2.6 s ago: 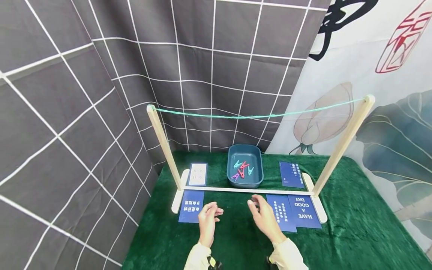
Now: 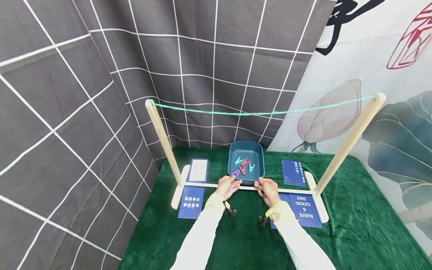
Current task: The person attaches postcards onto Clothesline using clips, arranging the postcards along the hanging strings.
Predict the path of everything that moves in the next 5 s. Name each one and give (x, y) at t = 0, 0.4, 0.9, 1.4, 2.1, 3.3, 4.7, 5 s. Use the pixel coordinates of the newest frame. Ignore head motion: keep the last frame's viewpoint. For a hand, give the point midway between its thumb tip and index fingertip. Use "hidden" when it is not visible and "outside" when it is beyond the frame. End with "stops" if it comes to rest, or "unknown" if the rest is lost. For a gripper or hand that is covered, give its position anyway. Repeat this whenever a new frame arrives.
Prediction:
blue plastic tub: (246, 162) (246, 162) (243, 166) (244, 174) (244, 189) (244, 212) (244, 216) (244, 215)
purple clothespin: (236, 173) (236, 173) (234, 178) (233, 185) (232, 201) (231, 225) (231, 229) (231, 229)
left hand: (238, 178) (236, 177) (233, 181) (233, 194) (230, 213) (227, 243) stops
right hand: (262, 180) (262, 178) (260, 182) (260, 194) (263, 218) (267, 249) stops

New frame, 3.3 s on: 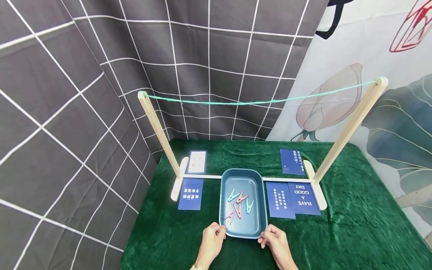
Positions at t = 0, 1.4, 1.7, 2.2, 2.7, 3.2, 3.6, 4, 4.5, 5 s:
left hand: (227, 234) (227, 237) (227, 237) (227, 236) (227, 234) (225, 225) stops
right hand: (267, 238) (267, 240) (267, 241) (268, 232) (258, 221) (250, 215) (245, 213) (240, 214) (236, 218) (232, 224)

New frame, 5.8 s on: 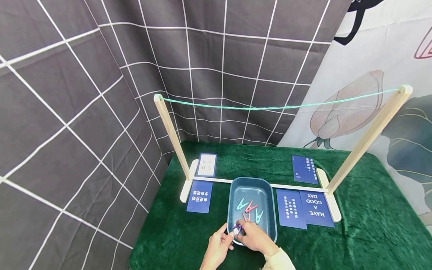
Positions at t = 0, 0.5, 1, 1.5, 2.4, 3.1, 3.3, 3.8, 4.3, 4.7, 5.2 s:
purple clothespin: (238, 227) (238, 229) (238, 230) (239, 227) (240, 221) (249, 219) (250, 219) (255, 218) stops
left hand: (235, 229) (234, 229) (235, 228) (234, 229) (234, 229) (233, 229) (227, 224) (205, 212) (199, 203) (199, 200) (203, 200)
right hand: (238, 235) (238, 236) (238, 237) (240, 237) (244, 228) (254, 222) (254, 222) (256, 219) stops

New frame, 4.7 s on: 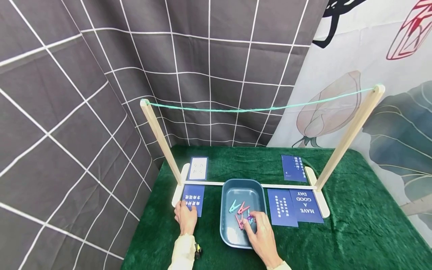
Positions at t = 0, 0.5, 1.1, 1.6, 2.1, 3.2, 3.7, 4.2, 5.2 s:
purple clothespin: (250, 219) (250, 219) (250, 218) (250, 218) (249, 217) (246, 213) (240, 211) (239, 208) (233, 194)
blue postcard with two bold lines of Chinese text: (192, 200) (192, 200) (191, 200) (193, 205) (192, 207) (193, 207) (193, 207) (193, 204) (197, 193)
left hand: (191, 204) (195, 204) (192, 204) (186, 208) (183, 212) (184, 214) (184, 213) (185, 210) (189, 198)
right hand: (250, 219) (251, 219) (251, 219) (251, 218) (251, 218) (246, 213) (241, 211) (239, 208) (234, 195)

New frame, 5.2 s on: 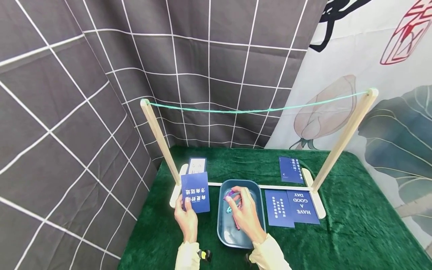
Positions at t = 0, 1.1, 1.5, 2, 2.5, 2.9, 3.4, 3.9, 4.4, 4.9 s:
purple clothespin: (231, 194) (226, 183) (226, 181) (223, 176) (221, 174) (218, 173) (217, 171) (215, 170) (213, 168) (210, 166)
blue postcard with two bold lines of Chinese text: (195, 193) (194, 187) (195, 186) (195, 184) (194, 181) (191, 178) (190, 174) (187, 172) (187, 169) (186, 167)
left hand: (187, 198) (185, 191) (186, 190) (187, 188) (185, 184) (182, 181) (181, 178) (178, 175) (178, 172) (177, 170)
right hand: (231, 195) (227, 184) (227, 181) (224, 176) (220, 175) (218, 174) (217, 173) (215, 172) (213, 170) (210, 167)

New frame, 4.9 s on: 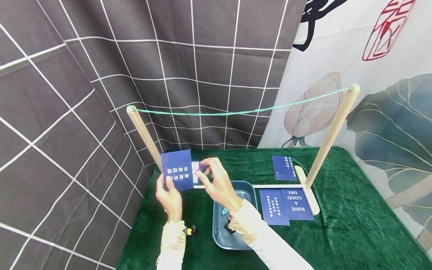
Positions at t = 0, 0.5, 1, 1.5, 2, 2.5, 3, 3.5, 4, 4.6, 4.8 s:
purple clothespin: (200, 168) (199, 166) (196, 164) (196, 161) (194, 160) (190, 157) (188, 155) (184, 151) (182, 149) (184, 146) (183, 144)
blue postcard with two bold lines of Chinese text: (178, 171) (178, 171) (177, 169) (177, 167) (176, 163) (176, 158) (174, 156) (173, 155) (173, 155) (174, 152) (175, 151)
left hand: (169, 175) (168, 175) (169, 174) (168, 172) (168, 168) (167, 164) (165, 161) (164, 161) (165, 159) stops
right hand: (201, 170) (198, 168) (195, 166) (196, 163) (194, 162) (191, 159) (189, 156) (183, 153) (181, 151) (184, 147) (183, 145)

